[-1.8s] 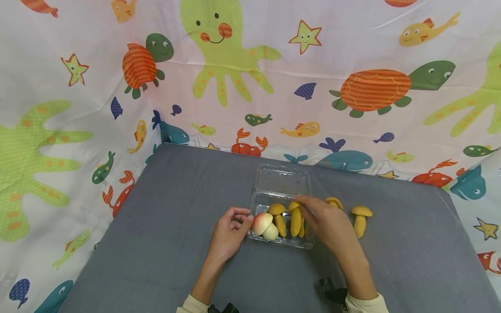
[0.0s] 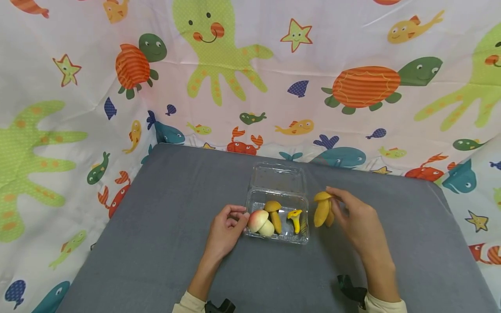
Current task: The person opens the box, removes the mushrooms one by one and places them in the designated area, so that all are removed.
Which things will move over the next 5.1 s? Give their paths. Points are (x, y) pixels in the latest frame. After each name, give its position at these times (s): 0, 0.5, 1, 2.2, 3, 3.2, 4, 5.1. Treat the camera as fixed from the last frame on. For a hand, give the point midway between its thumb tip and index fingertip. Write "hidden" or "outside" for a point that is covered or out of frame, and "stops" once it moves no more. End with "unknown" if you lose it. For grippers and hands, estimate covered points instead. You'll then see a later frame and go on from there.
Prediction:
ochre toy mushroom: (322, 209) (334, 206) (343, 205) (372, 212) (377, 213) (379, 214) (374, 216) (383, 224)
right hand: (331, 196) (344, 194) (353, 194) (382, 199) (390, 203) (391, 204) (382, 208) (381, 205)

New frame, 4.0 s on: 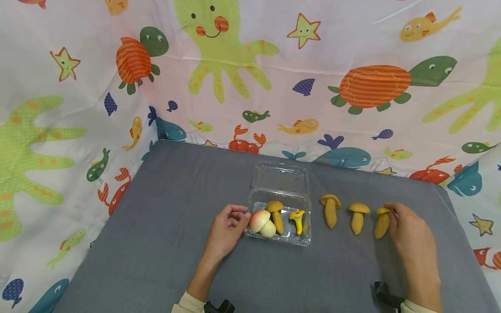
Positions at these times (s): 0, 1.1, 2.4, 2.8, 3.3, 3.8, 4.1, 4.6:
ochre toy mushroom: (383, 223) (394, 230) stops
white toy mushroom with pink cap: (262, 223) (262, 223) (262, 223) (262, 223) (262, 223) (262, 224) (261, 224) (283, 209)
right hand: (387, 211) (386, 208) (311, 194) (282, 208) (267, 218) (262, 221) (264, 219) (293, 207)

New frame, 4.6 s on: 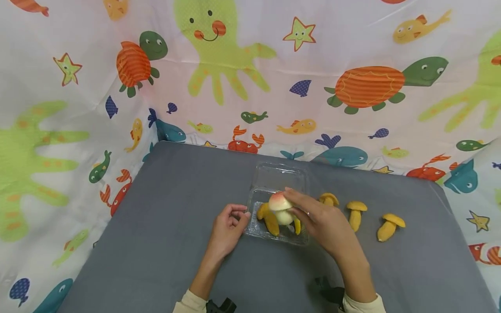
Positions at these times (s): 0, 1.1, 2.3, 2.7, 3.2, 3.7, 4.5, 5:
white toy mushroom with pink cap: (281, 208) (344, 224) (343, 232) (340, 237) (339, 238) (339, 242) stops
right hand: (290, 206) (350, 221) (349, 228) (344, 230) (343, 231) (343, 233) (341, 238) (346, 237)

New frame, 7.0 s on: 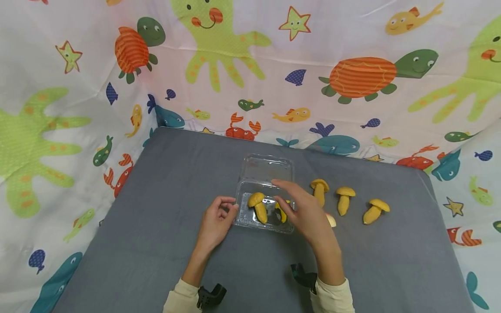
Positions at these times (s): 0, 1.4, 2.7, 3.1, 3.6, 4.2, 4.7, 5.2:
ochre toy mushroom: (259, 207) (257, 210) (271, 205) (276, 199) (296, 194) (325, 196) (344, 203) (352, 214)
right hand: (275, 192) (257, 201) (273, 192) (281, 187) (301, 184) (330, 185) (350, 192) (357, 202)

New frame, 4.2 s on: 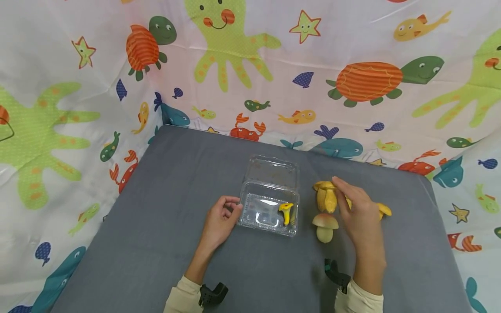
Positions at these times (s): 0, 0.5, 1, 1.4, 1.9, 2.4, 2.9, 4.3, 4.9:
ochre toy mushroom: (330, 197) (350, 204) (357, 214) (355, 223) (351, 230) (347, 233) (347, 235) (348, 231) (348, 231)
right hand: (335, 186) (355, 194) (361, 204) (358, 211) (355, 218) (351, 221) (349, 225) (361, 219) (356, 205)

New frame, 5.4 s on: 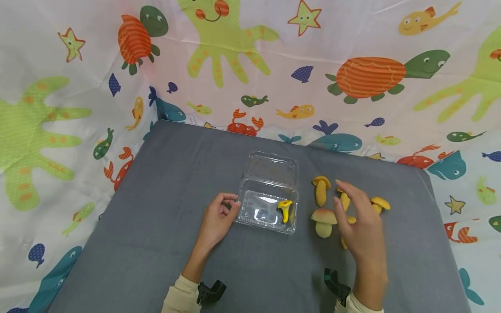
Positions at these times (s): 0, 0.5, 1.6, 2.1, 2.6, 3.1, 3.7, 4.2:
small bright yellow chanterelle: (285, 210) (285, 210) (281, 213) (278, 215) (276, 214) (275, 213) (279, 207) (296, 200)
right hand: (336, 193) (304, 197) (282, 206) (279, 209) (279, 208) (278, 207) (282, 201) (301, 193)

